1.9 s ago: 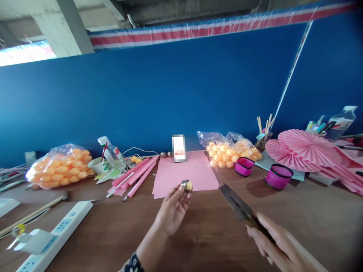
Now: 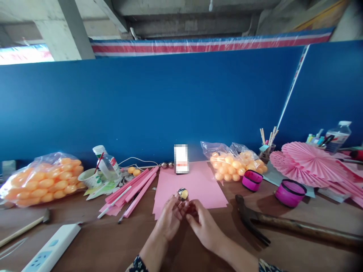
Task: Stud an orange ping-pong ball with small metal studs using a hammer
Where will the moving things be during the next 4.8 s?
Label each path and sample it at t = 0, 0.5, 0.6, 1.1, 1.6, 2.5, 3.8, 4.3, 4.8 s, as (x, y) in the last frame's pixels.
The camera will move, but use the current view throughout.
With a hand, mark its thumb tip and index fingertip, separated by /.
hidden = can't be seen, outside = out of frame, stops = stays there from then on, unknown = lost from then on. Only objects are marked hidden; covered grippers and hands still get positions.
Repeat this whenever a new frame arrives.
orange ping-pong ball with metal studs: (183, 194) (204, 177) (199, 176) (195, 186) (190, 188) (198, 207) (203, 212) stops
small magenta fabric pouch: (252, 181) (252, 181) (252, 181) (252, 181) (252, 181) (252, 181) (253, 179) (241, 182) (227, 185)
left hand: (178, 194)/(180, 194) (197, 177)/(200, 171) (192, 176)/(197, 173) (190, 186)/(195, 183) (187, 185)/(193, 185) (193, 200)/(202, 204) (196, 202)/(207, 208) stops
right hand: (190, 215)/(187, 209) (192, 217)/(189, 212) (192, 216)/(189, 213) (190, 220)/(188, 222) (188, 224)/(186, 223) (217, 215)/(211, 215) (249, 183)/(259, 174) unknown

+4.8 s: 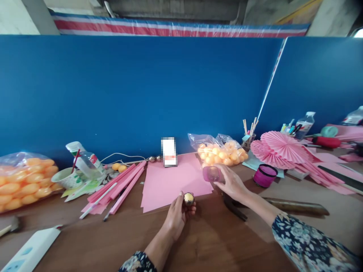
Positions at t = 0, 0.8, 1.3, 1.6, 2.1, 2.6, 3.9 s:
orange ping-pong ball with metal studs: (189, 199) (183, 195) (181, 194) (181, 194) (180, 194) (165, 189) (174, 190)
small magenta fabric pouch: (212, 174) (195, 181) (191, 180) (193, 178) (213, 172) (230, 172) (229, 174)
left hand: (183, 192)/(193, 195) (177, 191)/(187, 192) (176, 191)/(184, 193) (176, 191)/(184, 193) (177, 191)/(185, 191) (162, 188)/(169, 185) (169, 188)/(176, 188)
right hand: (218, 180)/(214, 167) (201, 181)/(191, 177) (191, 181)/(184, 181) (195, 179)/(187, 177) (216, 177)/(213, 163) (229, 175)/(241, 161) (185, 196)/(185, 191)

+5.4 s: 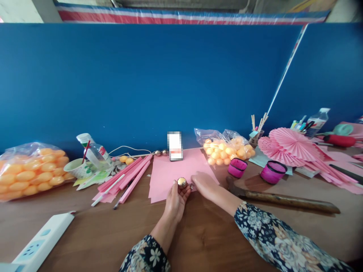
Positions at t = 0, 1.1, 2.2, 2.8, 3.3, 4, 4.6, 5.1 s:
right hand: (196, 182)/(195, 185) (202, 175)/(201, 174) (232, 165)/(232, 163) (226, 181)/(224, 184) (203, 186)/(202, 183) (199, 180)/(198, 180) (204, 180)/(202, 179) (202, 181)/(199, 180)

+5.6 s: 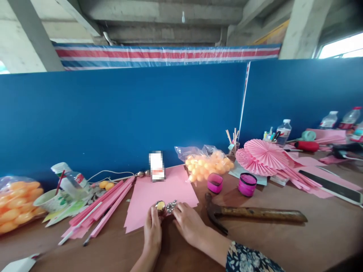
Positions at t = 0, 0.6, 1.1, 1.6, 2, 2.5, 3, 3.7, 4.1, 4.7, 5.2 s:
orange ping-pong ball with metal studs: (161, 206) (159, 206) (159, 207) (168, 200) (167, 200) (169, 202) (173, 202) (172, 201) (174, 202) stops
left hand: (156, 205)/(162, 204) (153, 206)/(161, 205) (154, 207)/(162, 206) (163, 198)/(166, 195) (162, 201)/(165, 195) (167, 203)/(167, 195) (172, 205)/(170, 196) (171, 205)/(169, 196) (174, 206)/(171, 198) stops
right hand: (177, 218)/(172, 215) (180, 208)/(175, 211) (180, 208)/(176, 212) (179, 207)/(174, 208) (180, 206)/(177, 207) (180, 202)/(179, 205) (182, 201)/(180, 204) (182, 201)/(182, 203) (179, 204)/(179, 205) stops

